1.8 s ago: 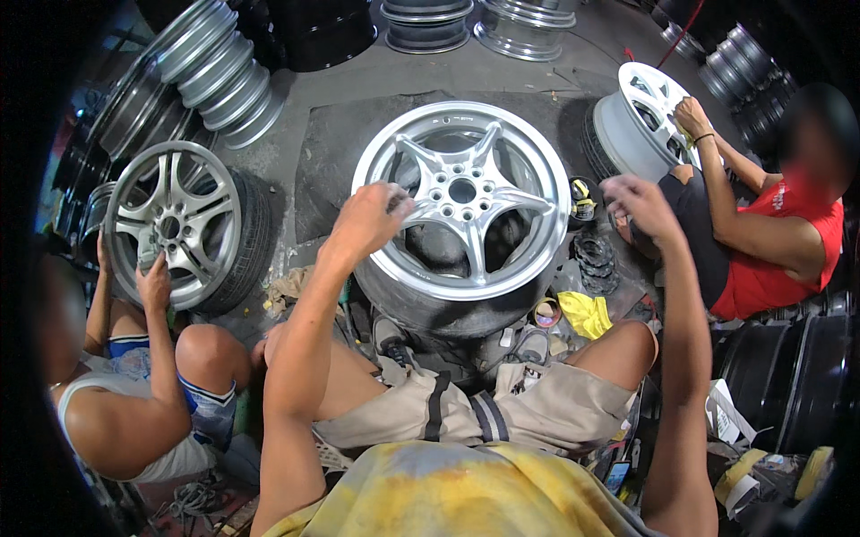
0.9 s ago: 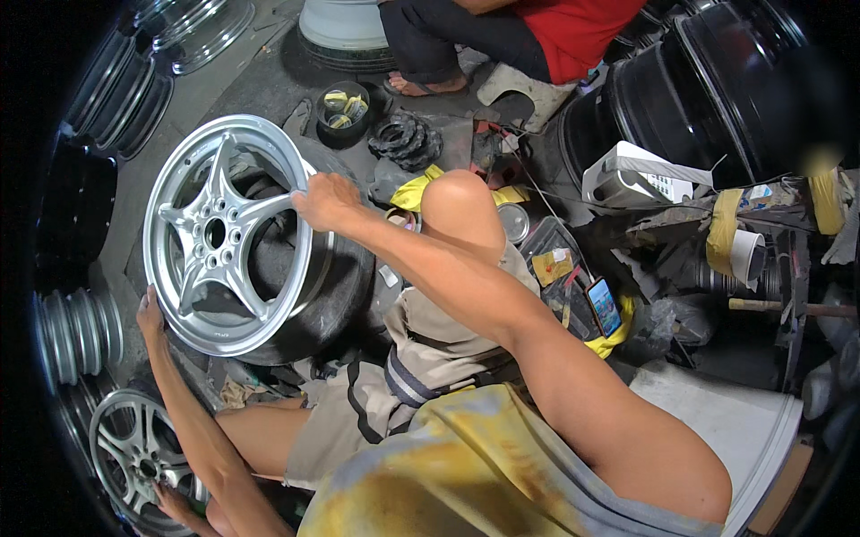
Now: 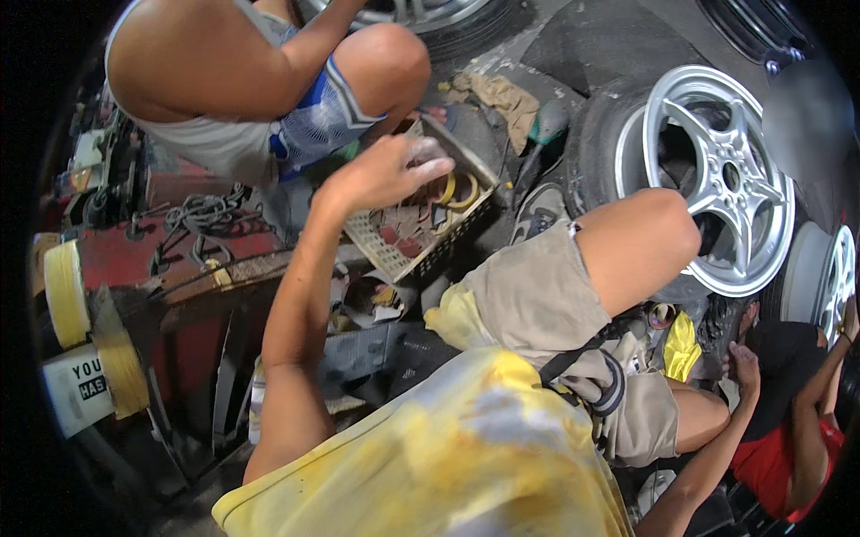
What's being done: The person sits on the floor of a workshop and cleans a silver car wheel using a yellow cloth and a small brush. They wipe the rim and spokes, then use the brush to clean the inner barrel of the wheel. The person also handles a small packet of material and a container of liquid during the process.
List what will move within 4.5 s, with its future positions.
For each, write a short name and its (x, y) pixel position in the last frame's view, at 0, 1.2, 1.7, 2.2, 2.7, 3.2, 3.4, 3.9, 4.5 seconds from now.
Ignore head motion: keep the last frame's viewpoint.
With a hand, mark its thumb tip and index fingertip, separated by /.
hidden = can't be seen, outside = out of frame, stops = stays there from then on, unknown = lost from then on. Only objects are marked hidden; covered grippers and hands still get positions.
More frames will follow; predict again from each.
round whitish plastic container: hidden (343, 318) (343, 318) (339, 323) (322, 326) (368, 261) (404, 214) outside hidden
left hand: (447, 170)/(438, 165) (372, 371)/(369, 366) (355, 330)/(364, 330) (350, 338)/(358, 332) (358, 319)/(350, 313) (359, 255)/(364, 258) (358, 232)/(366, 237) outside unknown
right hand: (736, 340)/(732, 352) (745, 317)/(740, 326) (746, 335)/(740, 343) (749, 311)/(745, 320) (743, 301)/(735, 309) (736, 324)/(727, 329) (737, 333)/(731, 336) (721, 344)/(723, 343) (683, 331)/(679, 336)

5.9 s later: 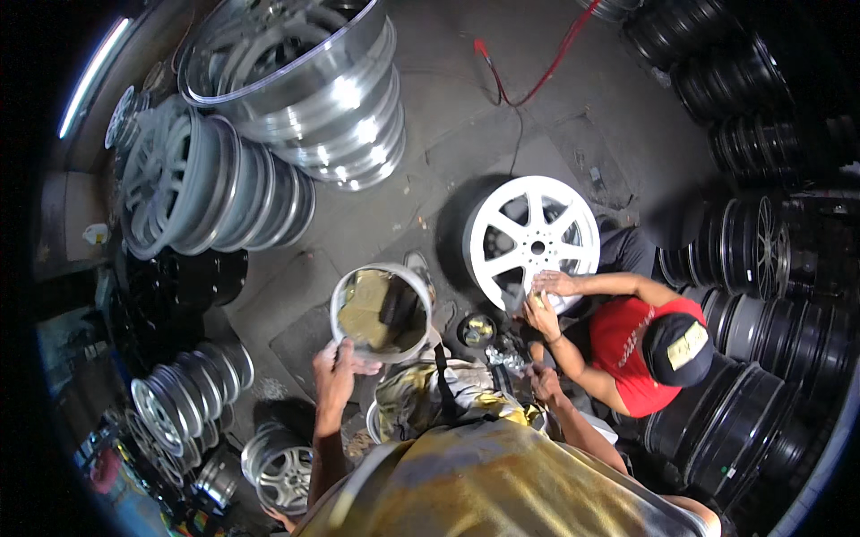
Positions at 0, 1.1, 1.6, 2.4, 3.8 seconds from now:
round whitish plastic container: (382, 311) outside outside outside (194, 22)
pink rubber water hose: hidden (184, 26) (184, 26) (184, 26) (182, 58)
left hand: (347, 339)/(356, 338) (459, 6)/(468, 16) outside outside (234, 50)/(233, 49)
right hand: (528, 370)/(527, 370) (514, 69)/(512, 75) (537, 21)/(539, 27) outside (223, 21)/(229, 22)

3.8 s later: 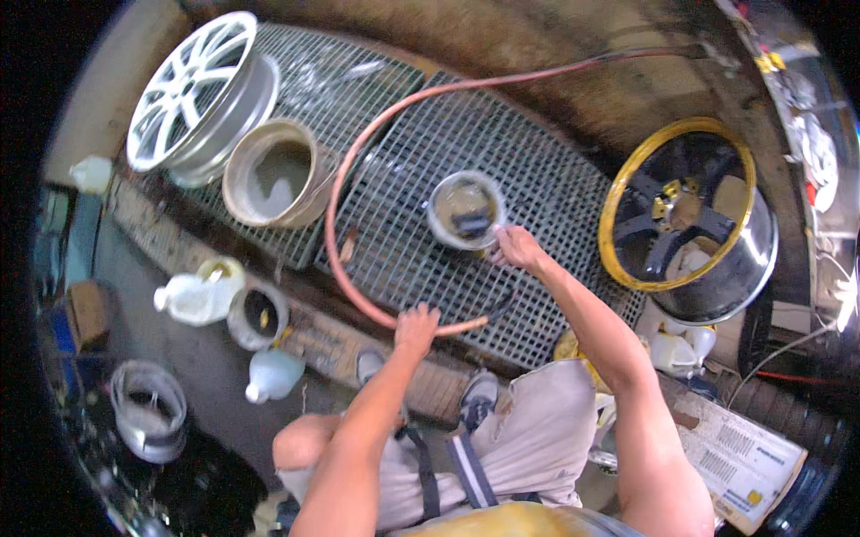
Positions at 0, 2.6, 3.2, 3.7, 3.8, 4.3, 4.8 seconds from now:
round whitish plastic container: (466, 209) (466, 230) (466, 187) (477, 195) (474, 195) (478, 216) (501, 185)
pink rubber water hose: (372, 129) (331, 248) (312, 293) (316, 279) (316, 278) (330, 273) (332, 279)
left hand: (433, 330)/(434, 317) (443, 270)/(442, 261) (438, 275)/(430, 272) (438, 260)/(436, 246) (444, 259)/(439, 258) (458, 258)/(474, 215) (414, 250)/(413, 204)

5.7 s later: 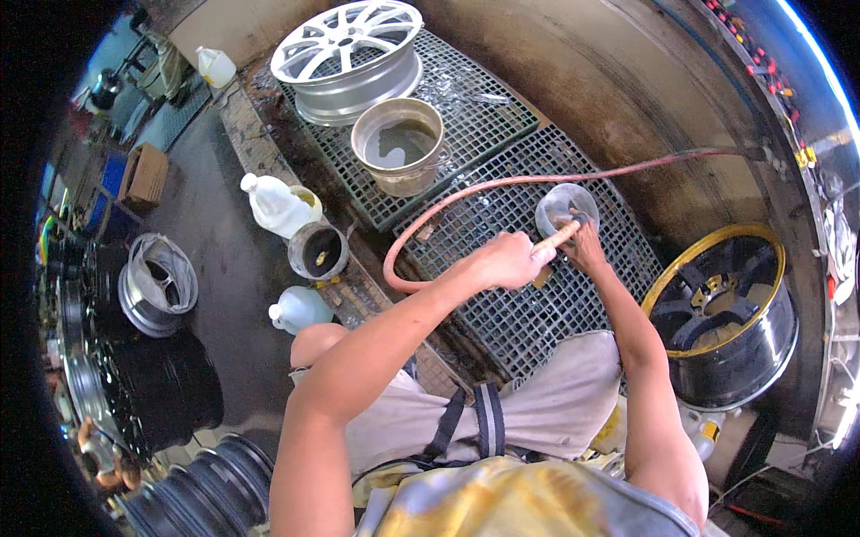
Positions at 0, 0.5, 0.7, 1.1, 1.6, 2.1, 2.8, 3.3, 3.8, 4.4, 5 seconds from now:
round whitish plastic container: (566, 213) (566, 208) (562, 211) (558, 216) (599, 199) (579, 220) stops
pink rubber water hose: (473, 189) (471, 189) (459, 194) (466, 190) (495, 181) (485, 187) (516, 178) (520, 179) (546, 177) (528, 173) (543, 180)
left hand: (554, 253)/(515, 269) (543, 248)/(494, 269) (541, 250)/(497, 268) (531, 221)/(501, 247) (522, 200)/(535, 184) (551, 236)/(518, 267) (570, 256)/(534, 277) (563, 256)/(527, 278) (556, 249)/(522, 274) (564, 251)/(531, 274) (551, 246)/(514, 272)
right hand: (561, 246)/(562, 218) (546, 241)/(548, 211) (543, 242)/(541, 216) (552, 232)/(550, 220) (624, 200)/(611, 189) (563, 244)/(568, 213) (573, 246)/(587, 223) (574, 245)/(581, 239) (771, 195)/(781, 200) (770, 171)/(774, 175) (770, 176)/(772, 176)

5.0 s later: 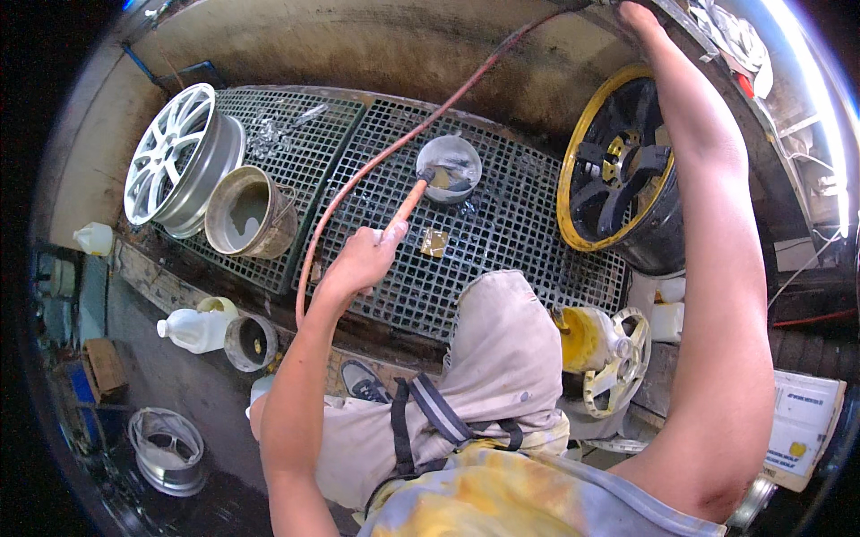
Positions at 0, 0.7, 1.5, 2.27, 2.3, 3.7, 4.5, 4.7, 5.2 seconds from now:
round whitish plastic container: (449, 169) (449, 169) (449, 169) (449, 169) (449, 169) (526, 160) outside outside outside
pink rubber water hose: (376, 161) (361, 171) (323, 200) (320, 209) (319, 209) (335, 150) (335, 150) (335, 150) hidden
left hand: (403, 224)/(387, 267) (408, 231)/(391, 271) (439, 249)/(420, 271) (471, 279)/(459, 282) (466, 282)/(456, 284) (260, 459)/(263, 446) (577, 486)/(532, 492) (517, 475)/(503, 468) outside/(594, 528)
right hand: (622, 14)/(625, 14) (620, 20)/(625, 10) (681, 37)/(669, 28) (677, 65)/(625, 46) (685, 63)/(637, 46) (543, 235)/(534, 244) outside outside outside

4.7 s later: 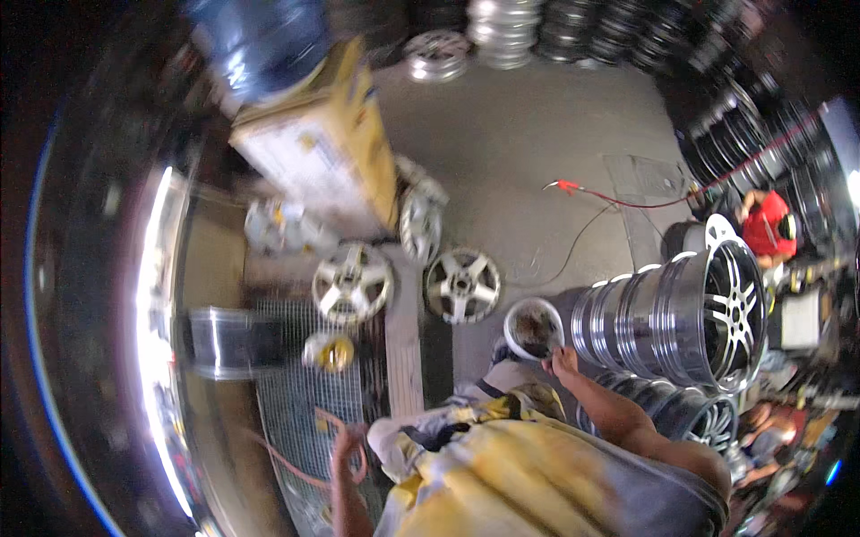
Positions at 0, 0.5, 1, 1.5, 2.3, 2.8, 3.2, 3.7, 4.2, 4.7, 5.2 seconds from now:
round whitish plastic container: (533, 329) (612, 303) (627, 279) (672, 236) (712, 288) (717, 361) (720, 406) (746, 437) (767, 428) (786, 416) (789, 371)
left hand: (367, 419)/(371, 421) (474, 285)/(465, 284) (536, 165)/(533, 170) (730, 196)/(732, 200) (668, 144)/(665, 145) (733, 225)/(728, 225) (745, 298)/(738, 301) (754, 378)/(746, 374) (741, 392)/(736, 392) (746, 399)/(742, 403) (735, 399)/(734, 403)
right hand: (559, 347)/(553, 352) (613, 325)/(604, 327) (616, 300)/(608, 298) (651, 257)/(644, 251) (686, 290)/(684, 285) (696, 354)/(694, 351) (697, 405)/(694, 400) (731, 451)/(726, 448) (759, 443)/(754, 443) (786, 429)/(782, 429) (796, 374)/(793, 376)

